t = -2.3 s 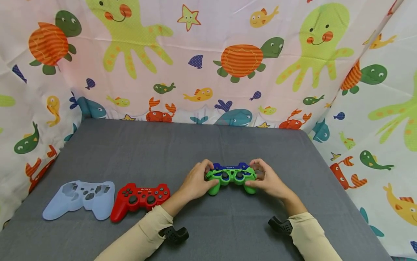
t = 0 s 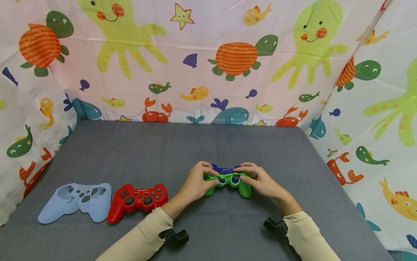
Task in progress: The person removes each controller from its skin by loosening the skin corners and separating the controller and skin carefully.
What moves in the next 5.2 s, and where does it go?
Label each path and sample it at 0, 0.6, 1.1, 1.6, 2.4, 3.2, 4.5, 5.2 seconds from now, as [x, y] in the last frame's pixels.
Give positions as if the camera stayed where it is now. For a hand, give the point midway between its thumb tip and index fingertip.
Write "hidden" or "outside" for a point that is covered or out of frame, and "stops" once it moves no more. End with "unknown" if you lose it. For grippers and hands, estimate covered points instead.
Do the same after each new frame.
dark blue game controller: [227, 175] [228, 174] [227, 175] [227, 174] [227, 174] [230, 164] stops
green silicone controller skin: [228, 180] [229, 179] [228, 182] [228, 182] [227, 181] [232, 169] stops
left hand: [221, 178] [222, 177] [221, 178] [221, 178] [215, 180] [217, 170] stops
right hand: [238, 173] [237, 173] [239, 178] [240, 177] [243, 181] [248, 171] stops

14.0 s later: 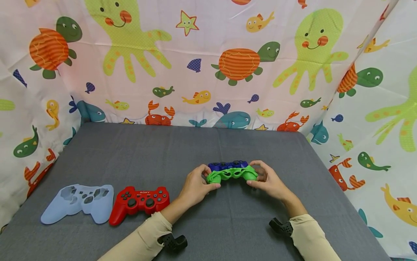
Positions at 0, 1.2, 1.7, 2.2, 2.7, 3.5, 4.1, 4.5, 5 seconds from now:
left hand: [217, 180] [214, 180] [216, 179] [222, 182] [227, 186] [223, 178] [214, 167] stops

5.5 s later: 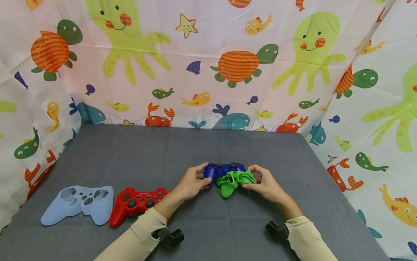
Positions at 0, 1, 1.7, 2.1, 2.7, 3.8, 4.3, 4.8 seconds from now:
green silicone controller skin: [235, 181] [236, 182] [236, 182] [237, 182] [239, 185] [242, 189] stops
right hand: [245, 179] [246, 181] [247, 180] [246, 180] [250, 184] [255, 184] stops

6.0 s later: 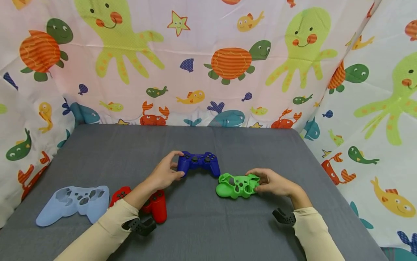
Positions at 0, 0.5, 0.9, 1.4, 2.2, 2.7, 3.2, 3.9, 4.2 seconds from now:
green silicone controller skin: [238, 186] [237, 185] [238, 186] [238, 186] [237, 185] [237, 186] [236, 175] [234, 172] [233, 170]
left hand: [187, 163] [184, 165] [184, 163] [194, 160] [224, 176] [226, 184] [219, 177] [220, 169] [219, 167]
right hand: [250, 182] [249, 182] [249, 182] [249, 181] [249, 179] [248, 179] [254, 170] [251, 167] [251, 164]

